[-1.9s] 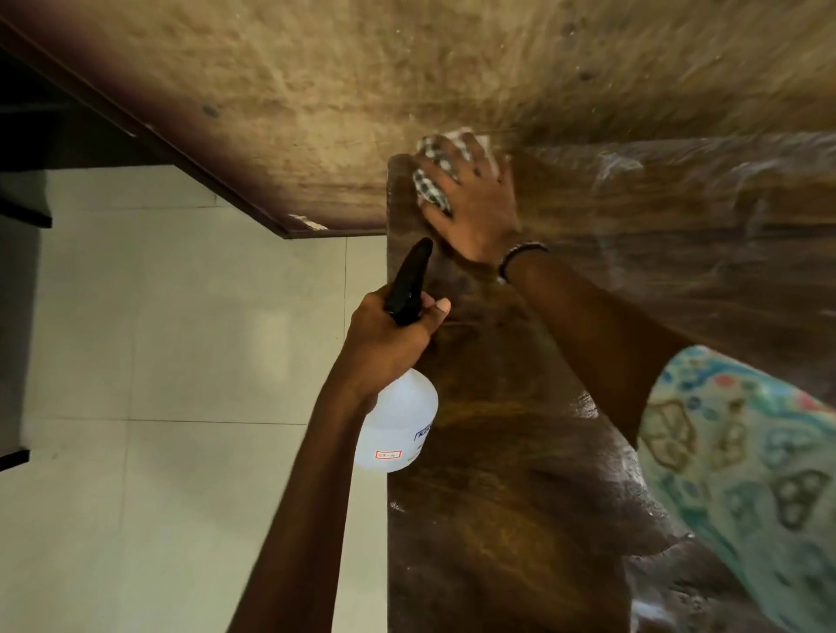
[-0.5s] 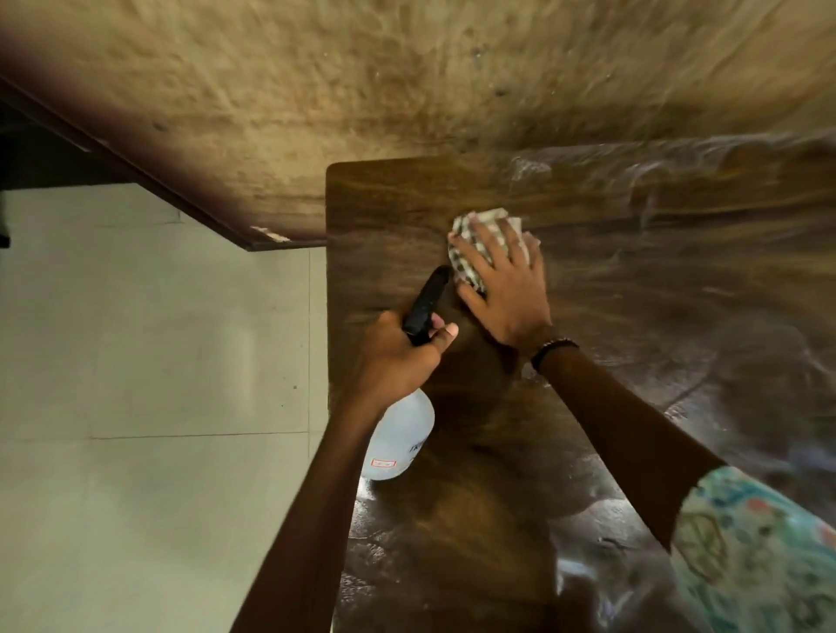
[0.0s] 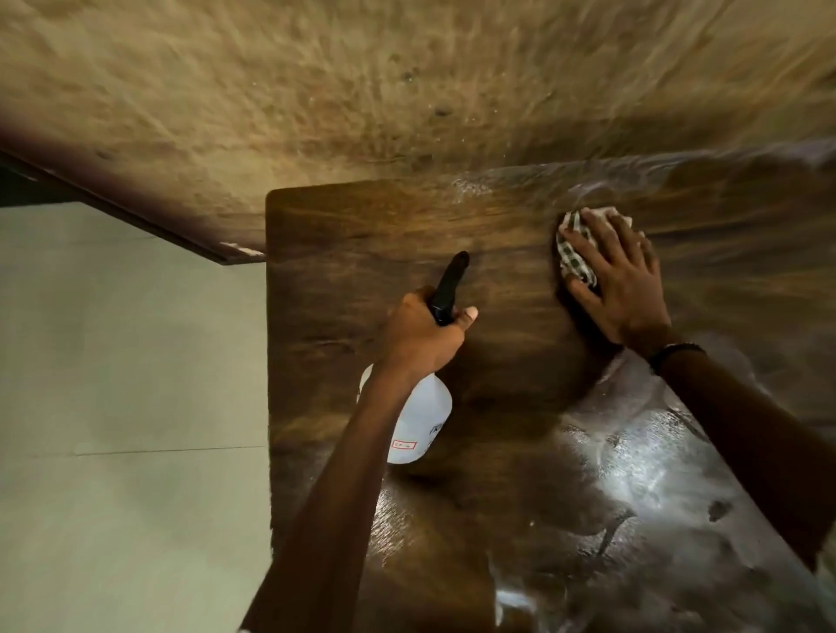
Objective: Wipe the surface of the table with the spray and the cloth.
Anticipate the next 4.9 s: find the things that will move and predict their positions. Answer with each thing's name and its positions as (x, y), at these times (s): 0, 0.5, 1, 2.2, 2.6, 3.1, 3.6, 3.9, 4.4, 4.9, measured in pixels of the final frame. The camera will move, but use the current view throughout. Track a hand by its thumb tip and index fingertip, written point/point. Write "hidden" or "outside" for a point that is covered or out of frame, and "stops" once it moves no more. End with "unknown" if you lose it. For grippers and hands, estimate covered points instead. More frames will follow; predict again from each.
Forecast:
white spray bottle with black nozzle: (422, 402) (409, 377) (394, 387) (451, 470) (494, 539) (464, 584) (427, 618) (432, 631) outside outside
checkered cloth: (594, 243) (430, 210) (429, 189) (568, 184) (612, 269) (545, 303) (596, 375) (492, 380) (565, 355) (633, 428)
left hand: (477, 302)/(464, 310) (464, 275)/(449, 282) (445, 285)/(432, 292) (508, 368)/(497, 370) (581, 463)/(557, 468) (528, 489)/(510, 479) (477, 510)/(474, 499) (484, 523)/(480, 513) (502, 576)/(502, 567) outside
right hand: (568, 276)/(569, 229) (416, 252)/(400, 213) (405, 225)/(396, 183) (538, 213)/(538, 173) (600, 303)/(584, 261) (527, 340)/(513, 300) (581, 414)/(564, 365) (474, 424)/(460, 376) (531, 386)/(530, 334) (609, 459)/(599, 404)

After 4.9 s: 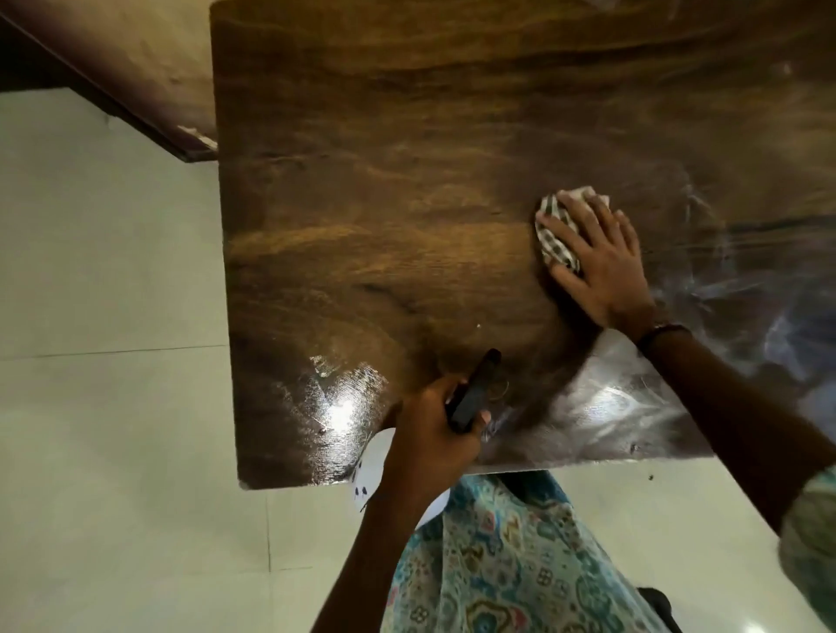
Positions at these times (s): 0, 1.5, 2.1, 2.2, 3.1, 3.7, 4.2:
white spray bottle with black nozzle: (413, 470) (436, 579) (452, 631) outside (504, 631) (594, 587) (617, 582)
checkered cloth: (572, 228) (435, 337) (486, 389) (424, 407) (524, 388) (643, 330) (624, 421)
left hand: (490, 413)/(481, 402) (471, 474)/(457, 469) (468, 513)/(452, 511) (459, 517)/(447, 519) (566, 532)/(542, 523) (677, 512)/(652, 501) (633, 478)/(624, 465)
right hand: (549, 262)/(543, 212) (424, 381)/(403, 340) (478, 434)/(452, 390) (421, 457)/(392, 418) (524, 434)/(492, 393) (644, 367)/(609, 332) (634, 475)/(597, 441)

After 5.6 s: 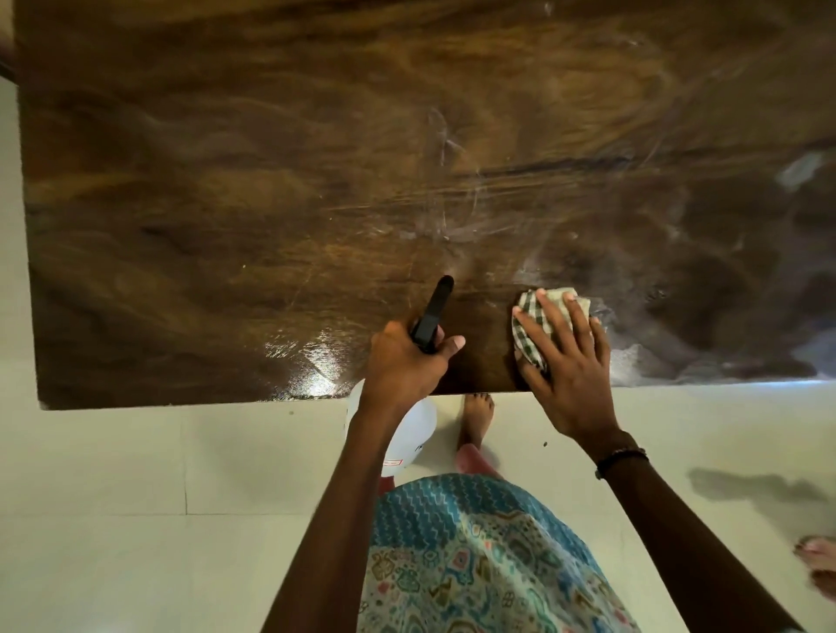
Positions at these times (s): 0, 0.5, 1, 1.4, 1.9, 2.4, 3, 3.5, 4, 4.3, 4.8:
white spray bottle with black nozzle: (406, 424) (391, 400) (347, 350) (348, 321) (349, 283) (369, 267) (336, 239) (324, 214) (335, 186) (357, 153) (369, 101)
checkered cloth: (549, 326) (533, 264) (512, 269) (424, 235) (419, 179) (510, 166) (417, 101) (465, 71) (478, 62) (427, 64) outside
left hand: (462, 333)/(446, 338) (443, 303)/(431, 309) (400, 258)/(391, 259) (402, 233)/(381, 231) (396, 199)/(386, 199) (425, 167)/(414, 184) (392, 149)/(384, 162) (378, 126)/(372, 135) (382, 91)/(376, 105) (405, 52)/(396, 66) outside/(398, 11)
right hand: (523, 353)/(522, 310) (496, 286)/(507, 237) (494, 300)/(485, 257) (399, 276)/(387, 237) (393, 216)/(391, 179) (488, 197)/(484, 157) (394, 140)/(388, 99) (437, 102)/(439, 58) (461, 100)/(452, 55) (417, 103)/(402, 70) (493, 19)/outside

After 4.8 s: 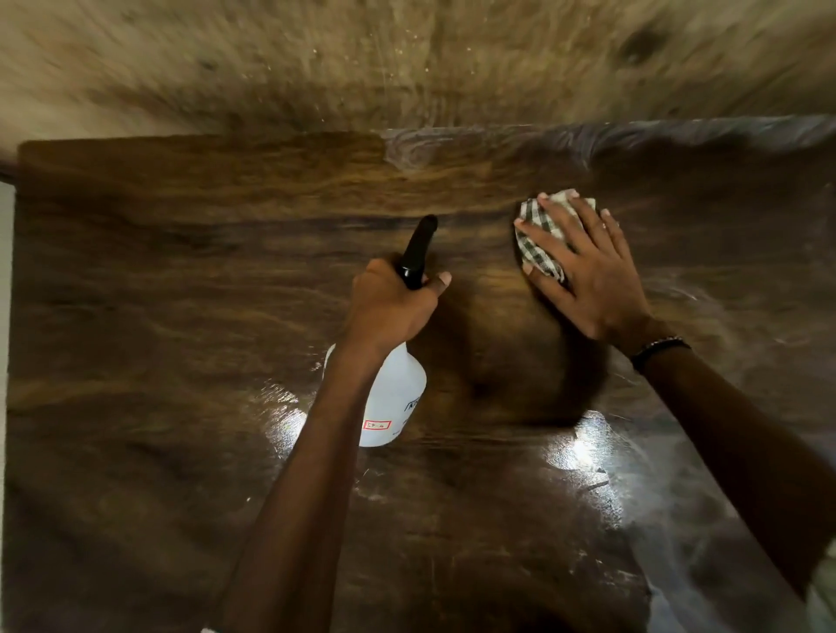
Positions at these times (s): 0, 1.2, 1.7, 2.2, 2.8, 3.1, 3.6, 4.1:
white spray bottle with black nozzle: (393, 382) (336, 413) (352, 469) (510, 423) (583, 355) (571, 354) (552, 375) (594, 392)
checkered cloth: (554, 232) (389, 229) (483, 214) (685, 249) (702, 168) (534, 176) (592, 136) (743, 163)
left hand: (449, 266)/(431, 276) (399, 295)/(383, 306) (424, 358)/(409, 363) (597, 311)/(570, 316) (649, 238)/(620, 244) (631, 233)/(613, 242) (612, 256)/(585, 268) (648, 278)/(640, 289)
right hand: (531, 266)/(525, 219) (378, 276)/(362, 236) (454, 249)/(451, 201) (657, 281)/(649, 231) (662, 192)/(660, 150) (519, 208)/(496, 177) (556, 161)/(555, 116) (708, 192)/(709, 143)

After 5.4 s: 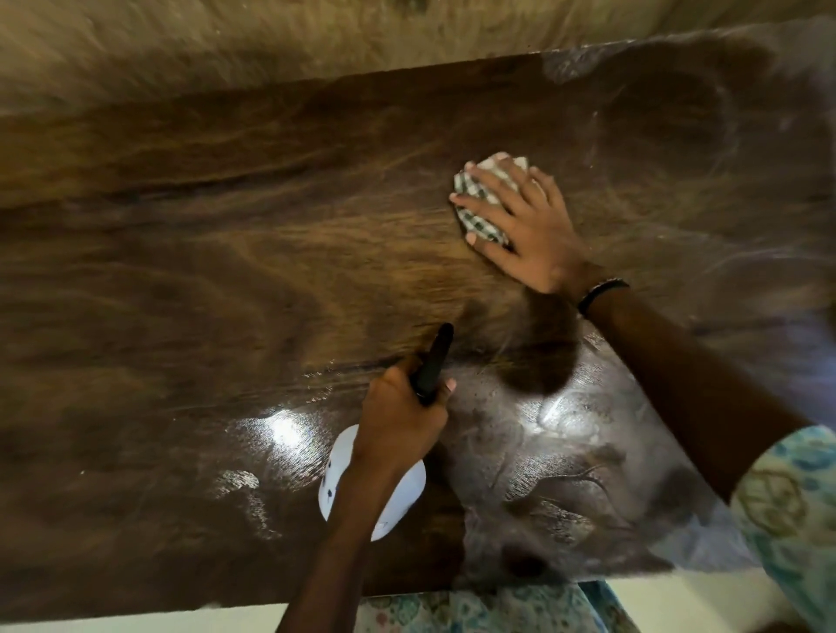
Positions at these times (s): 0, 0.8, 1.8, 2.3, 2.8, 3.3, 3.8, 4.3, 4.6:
white spray bottle with black nozzle: (392, 483) (381, 482) (424, 613) outside outside outside outside outside outside
checkered cloth: (492, 198) (422, 293) (596, 337) (598, 341) (483, 494) (465, 481) (511, 434) (587, 527) (423, 559)
left hand: (452, 375)/(437, 378) (435, 378)/(423, 376) (514, 537)/(493, 526) (497, 545)/(478, 540) (467, 566)/(450, 562) (488, 592)/(473, 589) outside outside outside
right hand: (471, 232)/(459, 190) (409, 335)/(389, 294) (570, 362)/(565, 316) (565, 367)/(560, 320) (475, 531)/(447, 497) (458, 523)/(429, 487) (489, 467)/(475, 425) (563, 561)/(549, 511) (410, 611)/(385, 568)

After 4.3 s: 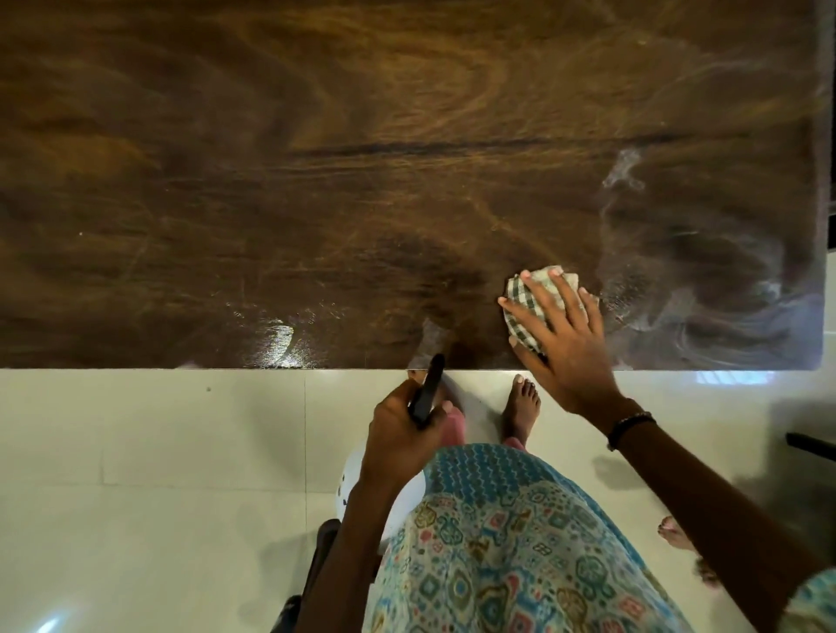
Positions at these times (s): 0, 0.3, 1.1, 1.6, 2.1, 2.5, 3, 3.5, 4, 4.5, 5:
white spray bottle with black nozzle: (395, 483) (373, 477) (454, 446) (618, 435) (650, 435) (641, 422) (650, 405) (654, 370) (605, 329) (606, 271) (610, 240)
checkered cloth: (542, 307) (387, 332) (541, 348) (774, 354) (809, 320) (675, 324) (656, 259) (791, 263) (786, 199) (716, 218) (653, 148)
left hand: (452, 403)/(439, 405) (410, 380)/(399, 378) (522, 365)/(505, 361) (706, 383)/(681, 374) (717, 350)/(678, 351) (695, 326)/(663, 327) (698, 306)/(668, 312) (715, 274)/(688, 283) (665, 233)/(630, 248) (675, 181)/(646, 194) (692, 153)/(658, 161)
right hand: (516, 337)/(509, 298) (371, 371)/(352, 337) (517, 385)/(505, 348) (743, 376)/(745, 332) (775, 334)/(779, 294) (655, 363)/(636, 323) (630, 294)/(618, 252) (758, 287)/(756, 244) (747, 221)/(750, 177) (696, 252)/(681, 209) (628, 193)/(618, 150)

